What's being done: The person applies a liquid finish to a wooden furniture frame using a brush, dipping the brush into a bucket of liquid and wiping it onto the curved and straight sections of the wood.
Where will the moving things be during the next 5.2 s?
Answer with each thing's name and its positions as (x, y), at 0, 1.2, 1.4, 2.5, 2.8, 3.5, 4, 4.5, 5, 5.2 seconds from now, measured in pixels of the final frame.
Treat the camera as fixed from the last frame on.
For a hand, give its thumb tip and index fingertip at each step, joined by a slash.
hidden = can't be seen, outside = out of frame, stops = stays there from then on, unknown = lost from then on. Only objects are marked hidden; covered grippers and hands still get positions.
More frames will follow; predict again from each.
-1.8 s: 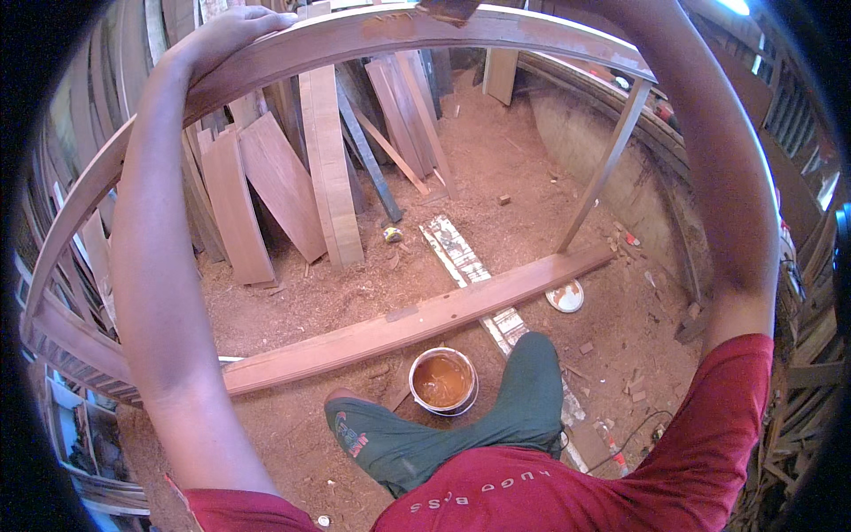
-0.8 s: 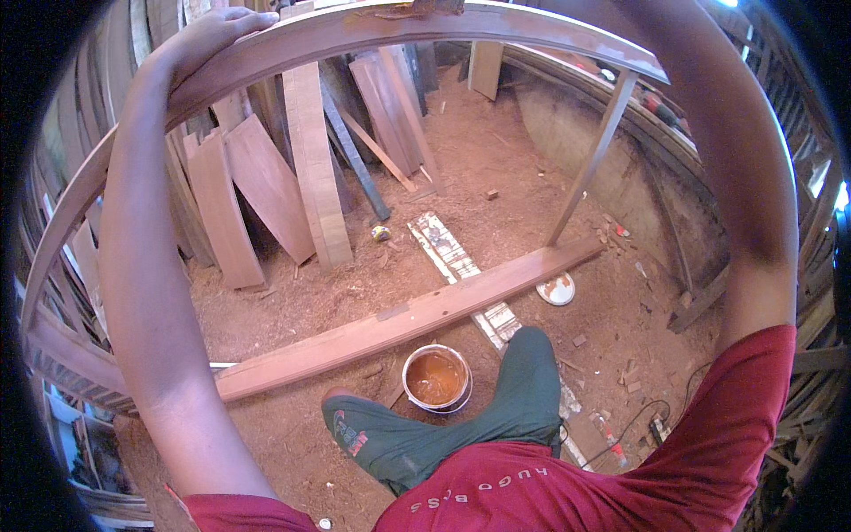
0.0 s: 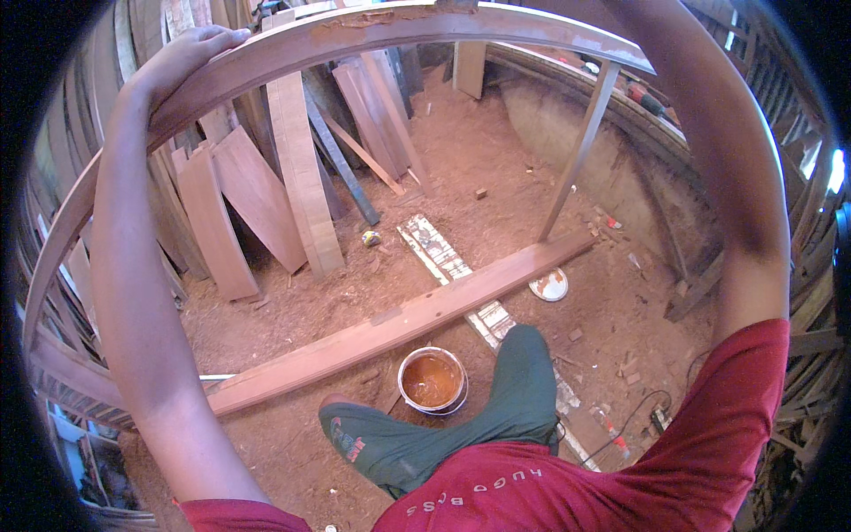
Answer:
wooden-handled putty knife: (456, 5) (548, 28) (560, 32) outside outside (457, 17) (659, 115) (677, 86) (667, 85) (675, 79)
left hand: (234, 38)/(233, 43) (234, 37)/(239, 43) (227, 36)/(227, 42) (235, 40)/(221, 50) (248, 32)/(233, 48) (251, 29)/(247, 46) (226, 42)/(227, 56) (219, 39)/(223, 49) (218, 47)/(219, 58) (219, 46)/(218, 58)
right hand: outside (515, 27)/(486, 9) (592, 50)/(583, 35) outside outside (494, 3)/(503, 0) (660, 117)/(658, 110) (672, 90)/(678, 87) (666, 87)/(668, 85) (671, 84)/(675, 82)

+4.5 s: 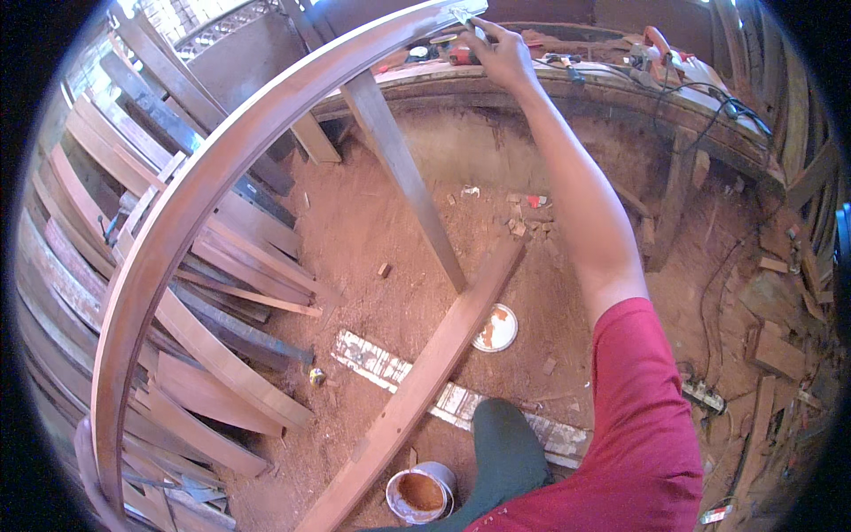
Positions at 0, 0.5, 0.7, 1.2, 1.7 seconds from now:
wooden-handled putty knife: (467, 23) (456, 31) (462, 14) (467, 13) (479, 10)
right hand: (461, 36)/(473, 22) (455, 38)/(461, 29) (459, 26)/(467, 16) (466, 22)/(472, 14) (477, 18)/(483, 8)

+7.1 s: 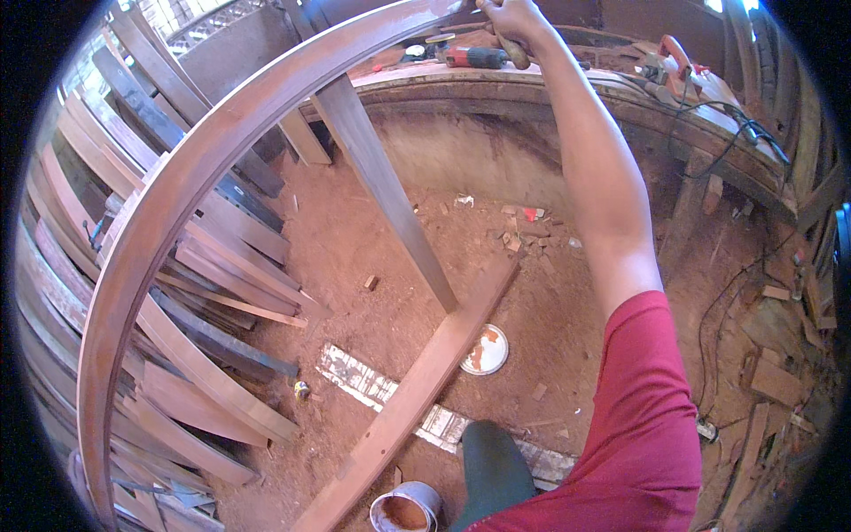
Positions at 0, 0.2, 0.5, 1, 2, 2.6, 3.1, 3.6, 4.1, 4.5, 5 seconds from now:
wooden-handled putty knife: (492, 19) (469, 25) (331, 166) (403, 484) outside hidden hidden hidden hidden hidden hidden
right hand: outside/(482, 13) (459, 10)/(465, 29) (322, 158)/(348, 187) (395, 475)/(397, 479) outside unknown

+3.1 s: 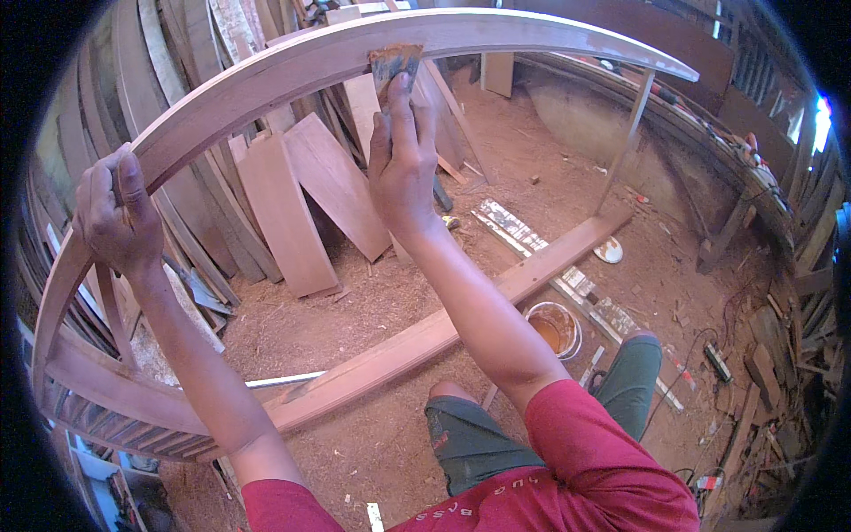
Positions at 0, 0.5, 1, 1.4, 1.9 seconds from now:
wooden-handled putty knife: (394, 74) (399, 71) (450, 81) (405, 74) (418, 71)
right hand: (379, 122)/(400, 76) (425, 112)/(415, 70) (459, 111)/(457, 75) (388, 118)/(404, 81) (399, 86)/(417, 73)

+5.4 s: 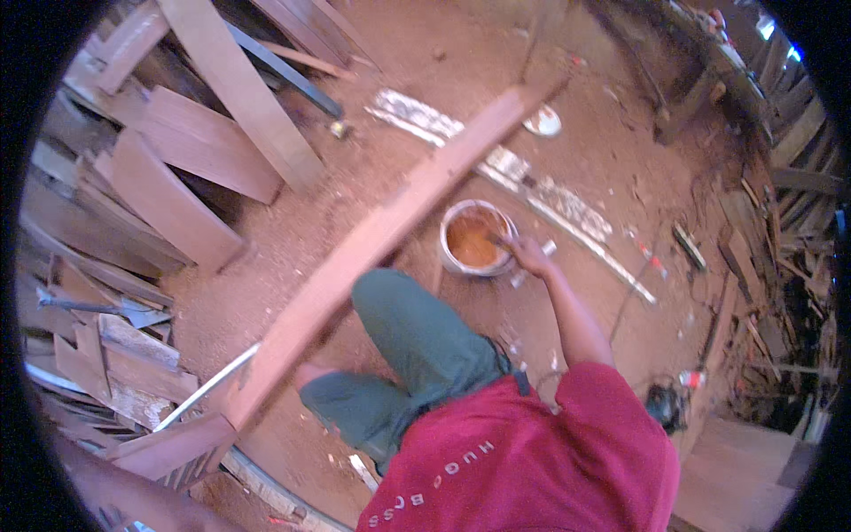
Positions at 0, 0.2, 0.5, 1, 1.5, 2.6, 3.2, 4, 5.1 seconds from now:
wooden-handled putty knife: (495, 238) (509, 239) (496, 136) hidden hidden hidden hidden hidden hidden
right hand: (505, 242)/(506, 249) (517, 243)/(522, 247) (508, 138)/(512, 147) unknown

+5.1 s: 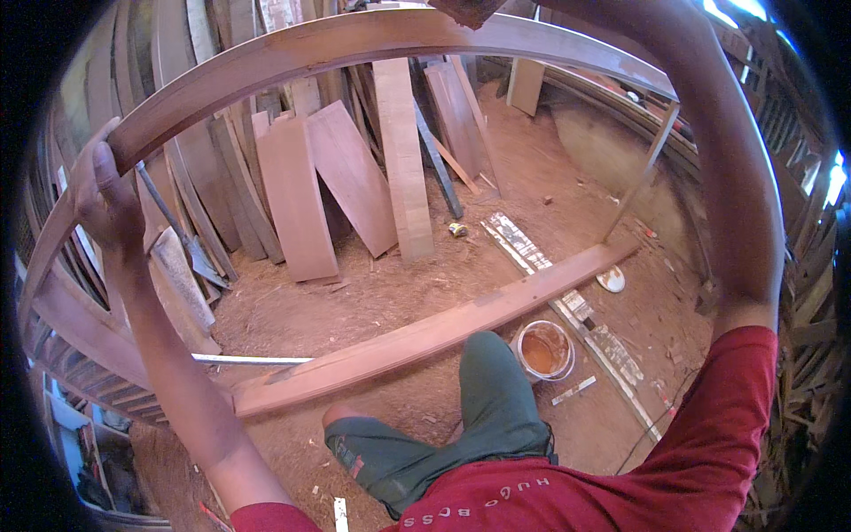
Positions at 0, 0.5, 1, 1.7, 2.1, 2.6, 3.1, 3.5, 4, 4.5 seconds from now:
wooden-handled putty knife: (468, 8) (492, 15) (510, 22) (545, 27) (509, 24) (454, 24) (549, 46) (611, 74) (557, 55) (575, 67)
left hand: (95, 149)/(109, 122) (95, 156)/(107, 126) (93, 156)/(106, 128) (95, 154)/(106, 130) (93, 154)/(104, 129) (89, 157)/(104, 130) (89, 157)/(96, 133) (94, 153)/(100, 135) (92, 154)/(100, 135) (89, 159)/(95, 140)
right hand: outside outside (541, 0)/outside (572, 17)/outside (574, 22)/(601, 8) (477, 18)/(523, 19) (584, 41)/(612, 52) (609, 85)/(616, 79) (536, 81)/(555, 57) (564, 90)/(571, 67)

